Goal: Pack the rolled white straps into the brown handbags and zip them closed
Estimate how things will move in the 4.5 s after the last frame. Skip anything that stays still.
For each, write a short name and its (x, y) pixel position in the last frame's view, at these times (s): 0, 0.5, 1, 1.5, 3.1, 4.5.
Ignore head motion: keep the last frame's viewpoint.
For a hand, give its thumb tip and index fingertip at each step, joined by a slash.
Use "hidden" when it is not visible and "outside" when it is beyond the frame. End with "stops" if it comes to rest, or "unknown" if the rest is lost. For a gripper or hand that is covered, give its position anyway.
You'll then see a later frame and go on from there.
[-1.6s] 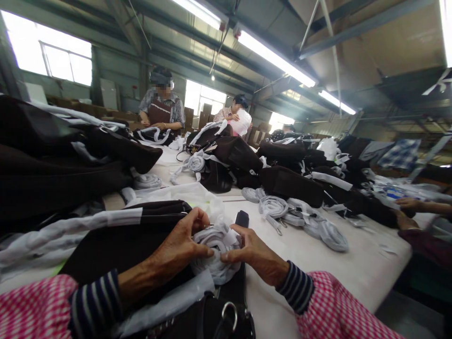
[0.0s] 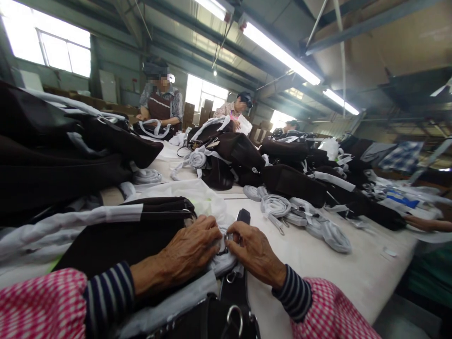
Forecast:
rolled white strap with metal clasps: (223, 252) (221, 255) (218, 256) (218, 258) (224, 261) (220, 262)
left hand: (214, 247)/(217, 247) (212, 248)/(215, 243) (214, 250)/(218, 245) (210, 251)/(215, 246) (216, 247)/(215, 254) (209, 260)/(217, 262)
right hand: (230, 243)/(227, 239) (220, 237)/(226, 239) (226, 244)/(223, 244) (226, 245)/(221, 247) (226, 244)/(226, 245) (224, 245)/(220, 245)

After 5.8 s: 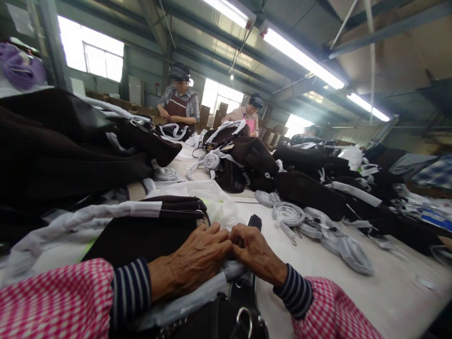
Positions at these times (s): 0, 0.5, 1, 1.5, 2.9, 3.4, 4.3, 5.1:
left hand: (218, 259)/(227, 254) (218, 254)/(224, 258) (220, 248)/(223, 251) (223, 250)/(226, 252) (219, 252)/(224, 253) (215, 253)/(218, 257) (220, 248)/(225, 252) (225, 242)/(225, 235)
right hand: (235, 247)/(233, 248) (235, 250)/(231, 252) (231, 249)/(231, 246) (231, 250)/(230, 246) (236, 252)/(232, 247) (237, 251)/(231, 246) (221, 243)/(226, 242) (237, 248)/(233, 240)

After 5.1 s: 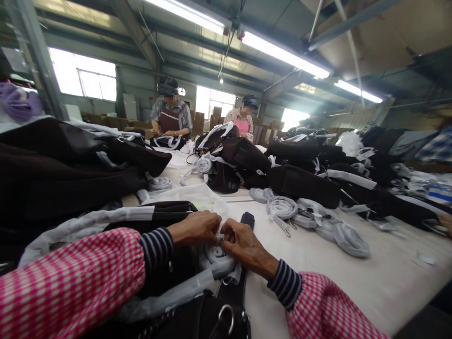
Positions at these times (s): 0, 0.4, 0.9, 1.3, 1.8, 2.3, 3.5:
right hand: (227, 245)/(223, 237) (226, 245)/(223, 237) (226, 248)/(221, 248) (220, 245)/(220, 240) (222, 245)/(224, 249) (223, 246)/(221, 255) (216, 251)/(224, 237)

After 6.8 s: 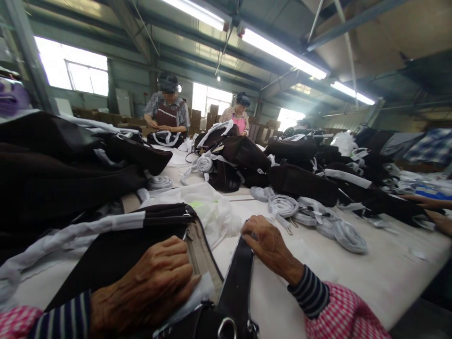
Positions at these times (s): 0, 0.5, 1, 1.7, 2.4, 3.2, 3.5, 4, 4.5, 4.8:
rolled white strap with metal clasps: (258, 227) (263, 230) (263, 230) (263, 230) (263, 230) (263, 230) (261, 228) (262, 230) (236, 266) (234, 273)
dark brown handbag with white-wrapped handles: (131, 259) (125, 259) (129, 260) (134, 261) (140, 262) (147, 251) (136, 252) (137, 260) (143, 256) (139, 254)
right hand: (247, 234)/(242, 238) (243, 248)/(234, 250) (261, 264)/(249, 263) (244, 251)/(251, 260) (261, 275)/(260, 279) (273, 251)/(271, 256) (266, 251)/(260, 257) (264, 247)/(260, 251) (213, 243)/(213, 245) (220, 251)/(219, 253)

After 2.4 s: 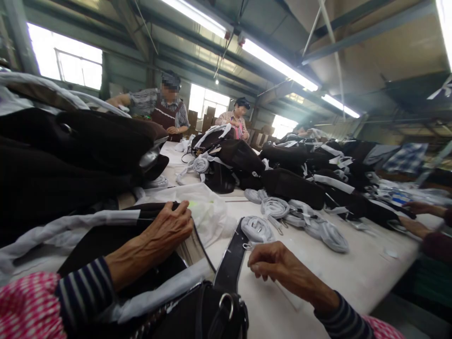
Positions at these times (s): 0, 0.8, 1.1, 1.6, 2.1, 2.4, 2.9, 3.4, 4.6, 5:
rolled white strap with metal clasps: (256, 230) (256, 230) (255, 227) (255, 229) (230, 261) (229, 268) (228, 264) (226, 258) (217, 263) (214, 267)
dark brown handbag with white-wrapped handles: (134, 259) (146, 249) (133, 249) (129, 258) (133, 254) (129, 252) (129, 250) (129, 255) (129, 252) (131, 248)
left hand: (184, 223)/(188, 227) (181, 221)/(185, 226) (181, 221)/(187, 227) (180, 220)/(185, 226) (198, 237)/(203, 234) (198, 238)/(197, 242) (203, 241)/(201, 237) (203, 241)/(201, 236) (204, 244)/(201, 241) (201, 245)/(201, 247)
right hand: (254, 269)/(253, 272) (265, 248)/(263, 252) (258, 248)/(253, 255) (256, 245)/(253, 249) (210, 240)/(210, 241) (215, 248)/(215, 249) (216, 248)/(219, 252) (232, 257)/(246, 270) (210, 247)/(213, 252) (212, 253)/(214, 257)

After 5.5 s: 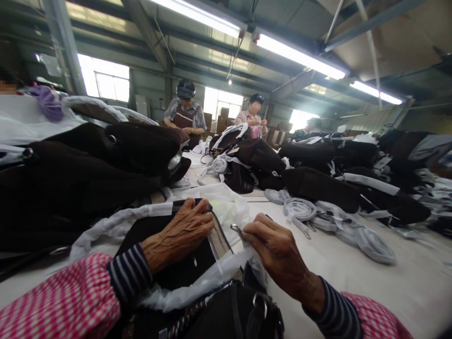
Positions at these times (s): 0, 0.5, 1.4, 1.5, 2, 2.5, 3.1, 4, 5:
rolled white strap with metal clasps: (253, 260) (230, 253) (228, 249) (227, 252) (227, 248) (208, 231) (207, 229) stops
left hand: (209, 228)/(208, 234) (205, 225)/(205, 226) (202, 218)/(199, 221) (202, 218)/(199, 221) (203, 211)/(200, 216) (204, 212)/(200, 214) (203, 213)/(202, 216) (203, 214)/(202, 217) (199, 218)/(207, 219)
right hand: (243, 232)/(241, 241) (219, 237)/(219, 244) (217, 229)/(217, 233) (217, 233)/(215, 237) (219, 230)/(219, 233) (214, 227)/(213, 235) (215, 229)/(211, 237) (213, 227)/(208, 236) (209, 227)/(208, 230)

